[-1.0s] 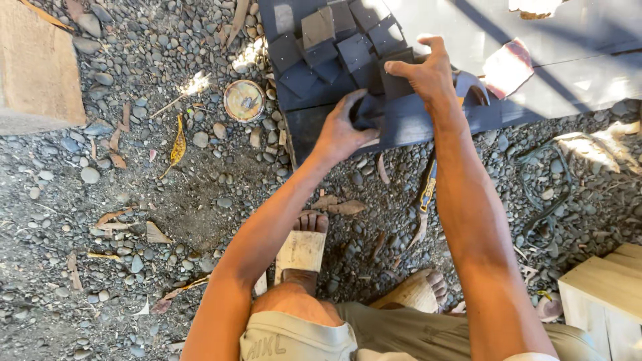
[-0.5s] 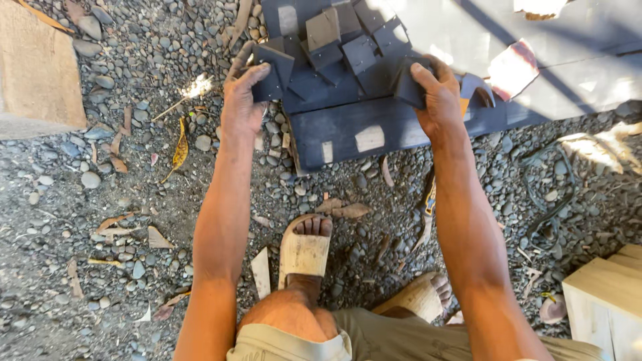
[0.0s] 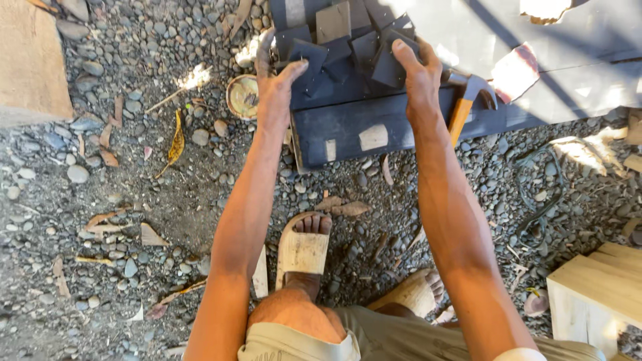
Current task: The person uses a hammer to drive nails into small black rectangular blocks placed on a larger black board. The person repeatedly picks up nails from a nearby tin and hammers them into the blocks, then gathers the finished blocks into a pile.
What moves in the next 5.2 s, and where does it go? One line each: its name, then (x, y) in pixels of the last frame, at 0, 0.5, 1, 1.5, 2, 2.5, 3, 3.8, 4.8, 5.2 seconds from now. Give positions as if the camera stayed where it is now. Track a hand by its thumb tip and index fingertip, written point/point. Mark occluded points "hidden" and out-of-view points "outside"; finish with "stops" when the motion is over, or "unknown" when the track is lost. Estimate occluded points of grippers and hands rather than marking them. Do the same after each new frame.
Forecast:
pile of small black blocks with nails: (346, 52) (355, 57) (356, 58) (358, 59) (357, 59) (356, 55) (359, 63) (353, 64) stops
left hand: (305, 72)/(275, 35) (332, 84)/(288, 47) (332, 76)/(296, 54) (330, 72)/(298, 48) (337, 74)/(303, 53) (340, 73)/(308, 55) (341, 83)/(312, 57) (347, 81)/(320, 56) (343, 72)/(314, 49) (343, 79)/(314, 57)
right hand: (398, 48)/(401, 37) (395, 57)/(412, 43) (391, 61)/(411, 49) (382, 64)/(410, 56) (383, 61)/(411, 61) (381, 59)/(395, 65) (382, 68)/(403, 64) (376, 62)/(390, 61) (375, 55)/(385, 50) (380, 55)/(385, 50)

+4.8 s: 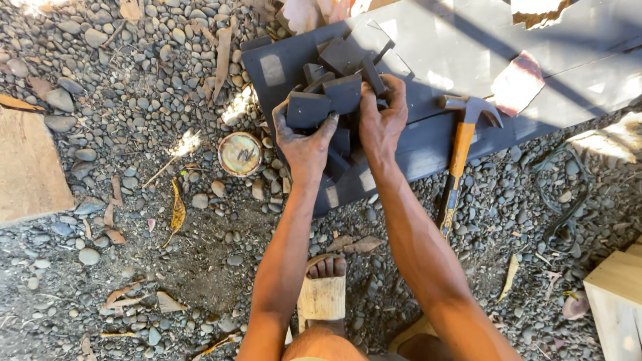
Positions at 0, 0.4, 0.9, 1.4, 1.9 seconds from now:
pile of small black blocks with nails: (338, 98) (341, 99) (335, 98) (339, 100) (351, 94)
left hand: (335, 113)/(302, 95) (338, 119)/(304, 102) (332, 111)/(289, 90) (341, 122)/(309, 95) (364, 112)/(332, 86)
right hand: (368, 86)/(379, 79) (373, 86)/(378, 80) (359, 94)/(371, 69) (374, 95)/(378, 69) (386, 86)/(390, 67)

